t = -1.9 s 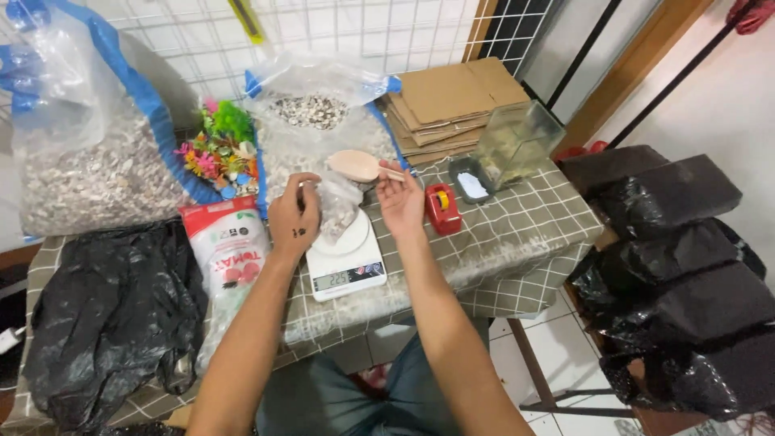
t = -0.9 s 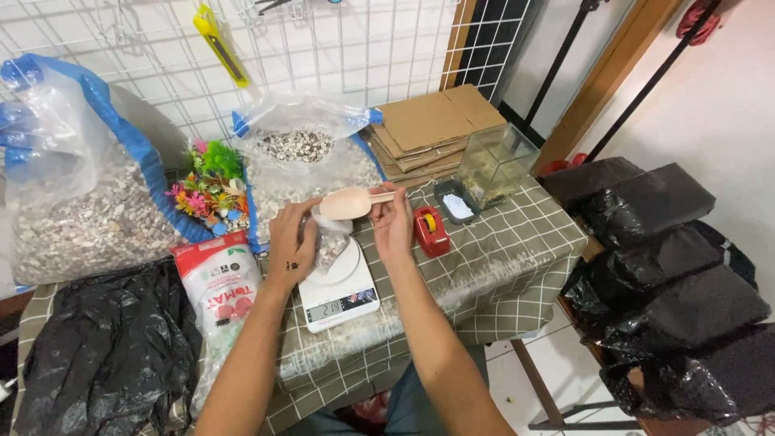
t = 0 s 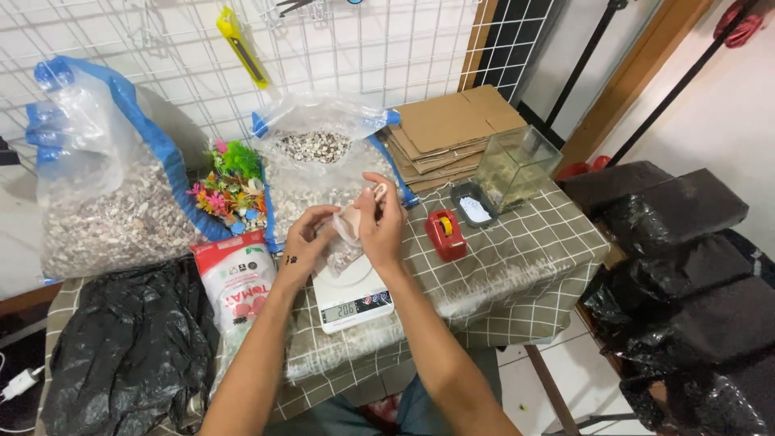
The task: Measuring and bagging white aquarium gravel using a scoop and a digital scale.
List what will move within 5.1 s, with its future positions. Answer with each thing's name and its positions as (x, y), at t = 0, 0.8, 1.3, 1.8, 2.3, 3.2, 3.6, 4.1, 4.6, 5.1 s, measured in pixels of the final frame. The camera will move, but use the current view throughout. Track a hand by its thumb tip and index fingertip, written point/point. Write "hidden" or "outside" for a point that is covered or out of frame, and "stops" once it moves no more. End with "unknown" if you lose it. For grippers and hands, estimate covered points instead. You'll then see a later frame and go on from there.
pink plastic scoop: (358, 214) (350, 209) (354, 207) (364, 174) (355, 156) (376, 204) (371, 208) (371, 213) (370, 211) (385, 202)
small clear bag of gravel: (341, 245) (338, 246) (342, 239) (333, 237) (335, 238) (349, 244) (356, 249) (354, 247) (351, 246) (360, 252)
left hand: (339, 220)/(337, 205) (332, 220)/(338, 210) (321, 215)/(320, 212) (306, 221)/(310, 209) (294, 211)/(303, 204) (323, 228)/(336, 221) (333, 234)/(345, 229) (373, 273)/(356, 212) (370, 252)/(348, 227) (344, 238)/(345, 234)
right hand: (369, 190)/(365, 176) (349, 187)/(344, 191) (368, 177)/(369, 181) (393, 144)/(393, 145) (376, 146)/(371, 144) (401, 165)/(384, 165) (396, 168)/(377, 168) (382, 170)/(366, 179) (387, 176)/(375, 179) (414, 171)/(403, 174)

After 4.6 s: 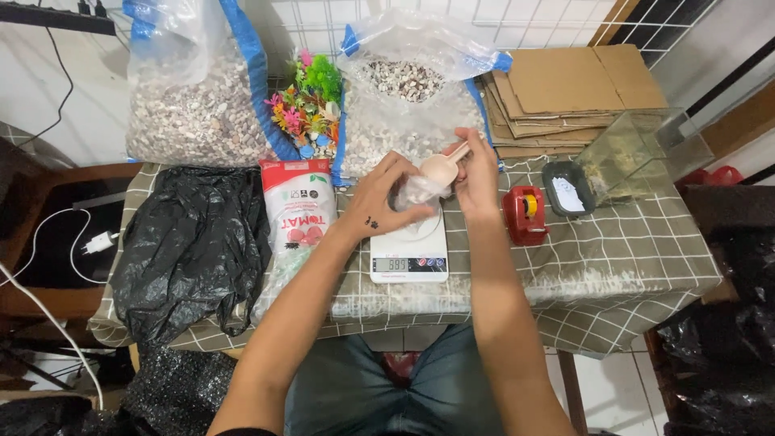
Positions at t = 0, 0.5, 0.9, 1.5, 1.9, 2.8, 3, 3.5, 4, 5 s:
pink plastic scoop: (444, 166) (463, 160) (462, 117) (464, 126) (482, 149) (444, 162) (454, 158) (466, 150) (467, 125) (463, 154)
left hand: (438, 213)/(420, 179) (413, 190)/(416, 186) (371, 146)/(380, 146) (357, 138)/(364, 138) (377, 148)/(384, 144) (428, 212)/(418, 174) (435, 209)/(412, 183) (360, 138)/(380, 148) (350, 134)/(372, 149) (410, 173)/(412, 166)
right hand: (476, 131)/(460, 131) (508, 133)/(493, 133) (518, 110)/(504, 114) (519, 106)/(507, 101) (541, 116)/(522, 114) (477, 122)/(459, 125) (499, 122)/(482, 123) (521, 123)/(503, 124) (526, 110)/(510, 112) (517, 110)/(496, 105)

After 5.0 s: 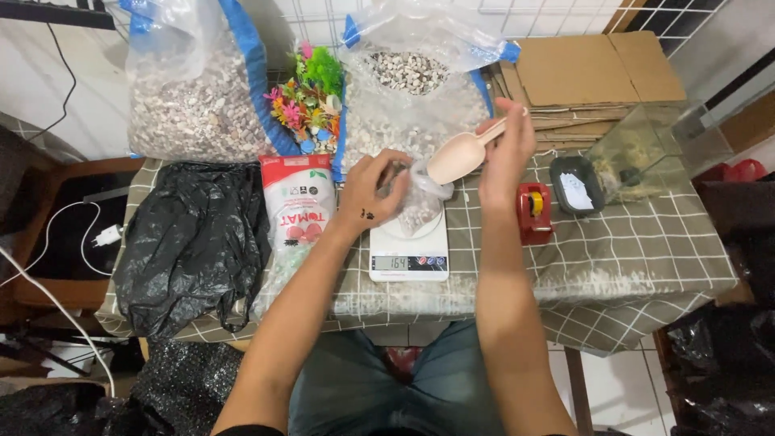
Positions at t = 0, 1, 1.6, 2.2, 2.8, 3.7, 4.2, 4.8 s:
pink plastic scoop: (464, 153) (457, 156) (467, 146) (443, 80) (477, 125) (427, 164) (458, 154) (463, 148)
left hand: (408, 172)/(411, 165) (396, 189)/(410, 180) (371, 150)/(389, 154) (357, 135)/(373, 146) (355, 131)/(372, 146) (422, 179)/(422, 154) (395, 160)/(402, 175) (338, 134)/(364, 136)
right hand: (520, 107)/(499, 101) (507, 123)/(489, 120) (523, 122)/(508, 122) (451, 81)/(442, 68) (540, 108)/(520, 107) (443, 112)/(424, 122) (500, 111)/(480, 114) (517, 109)/(496, 112)

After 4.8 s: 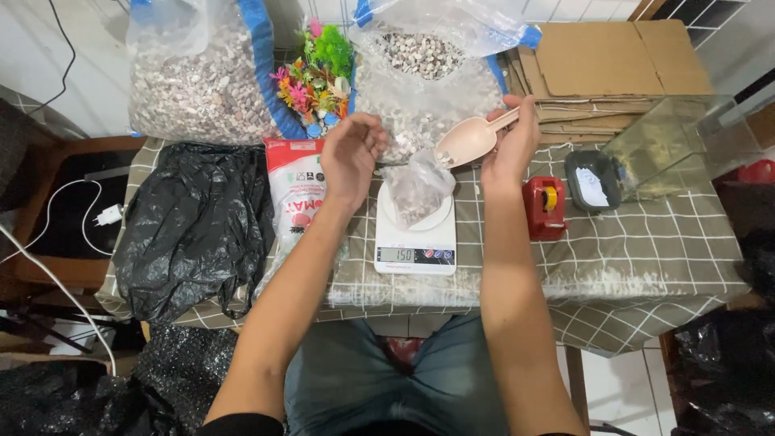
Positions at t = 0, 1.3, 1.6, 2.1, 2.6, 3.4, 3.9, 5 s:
pink plastic scoop: (473, 137) (437, 80) (420, 64) outside stops
red and white TOMAT pack of plastic bags: (297, 194) (297, 194) (302, 192) (322, 185) (312, 199) stops
left hand: (346, 119)/(373, 122) (390, 135)/(396, 76) (397, 80)/(408, 47) outside (394, 4)/outside (383, 195)/(394, 168) (421, 211)/(411, 186) (411, 200)/(404, 193)
right hand: (535, 98)/(512, 100) (444, 52)/(438, 26) (441, 19)/outside outside (428, 5)/outside (422, 187)/(452, 153) (445, 188)/(472, 141) (454, 178)/(445, 160)

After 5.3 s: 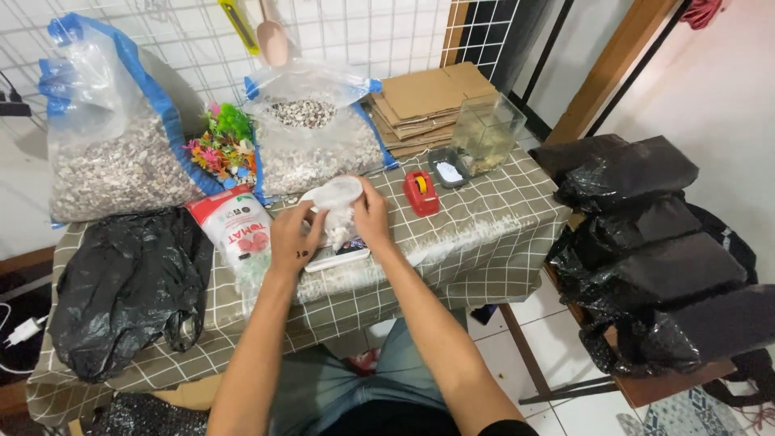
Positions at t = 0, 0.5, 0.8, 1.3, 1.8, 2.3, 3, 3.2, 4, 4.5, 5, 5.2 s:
small clear bag of gravel: (335, 212) (344, 208) (354, 216) (354, 226) (354, 226) (351, 229) (343, 228) (344, 229) (349, 211) (338, 218) (372, 181) (369, 185)
left hand: (326, 210)/(318, 205) (353, 209)/(327, 186) (335, 205)/(340, 192) (342, 203)/(341, 191) (341, 211)/(337, 200) (306, 207)/(288, 213) (293, 209)/(307, 207) (292, 207)/(299, 202) (346, 225)/(330, 194) (303, 206)/(311, 206) (320, 211)/(312, 218) (315, 225)/(298, 236)
right hand: (359, 191)/(346, 178) (365, 185)/(354, 185) (368, 191)/(367, 195) (347, 207)/(346, 205) (347, 207)/(342, 210) (347, 209)/(348, 216) (341, 195)/(341, 204) (343, 194)/(343, 205) (372, 184)/(361, 196) (352, 194)/(354, 209) (397, 184)/(393, 186) (388, 180)/(385, 186)

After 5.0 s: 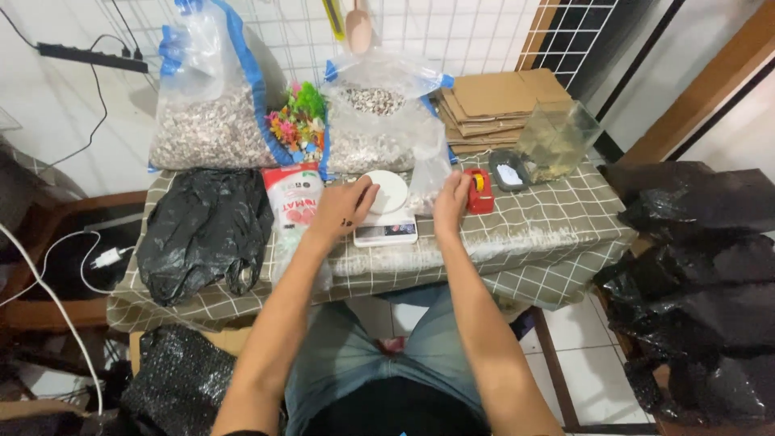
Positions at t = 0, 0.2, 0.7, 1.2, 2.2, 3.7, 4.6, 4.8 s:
small clear bag of gravel: (429, 170) (424, 173) (407, 170) (382, 209) (378, 234) (384, 221) (385, 215) (388, 214)
left hand: (376, 189)/(367, 195) (369, 201)/(351, 210) (404, 209)/(383, 178) (370, 203)/(364, 197) (369, 207)/(375, 206) (360, 202)/(367, 202) stops
right hand: (453, 175)/(448, 177) (444, 170)/(440, 177) (428, 174)/(421, 180) (385, 208)/(424, 161) (391, 207)/(385, 200) (454, 174)/(448, 164) (459, 183)/(457, 174) (454, 177)/(427, 178)

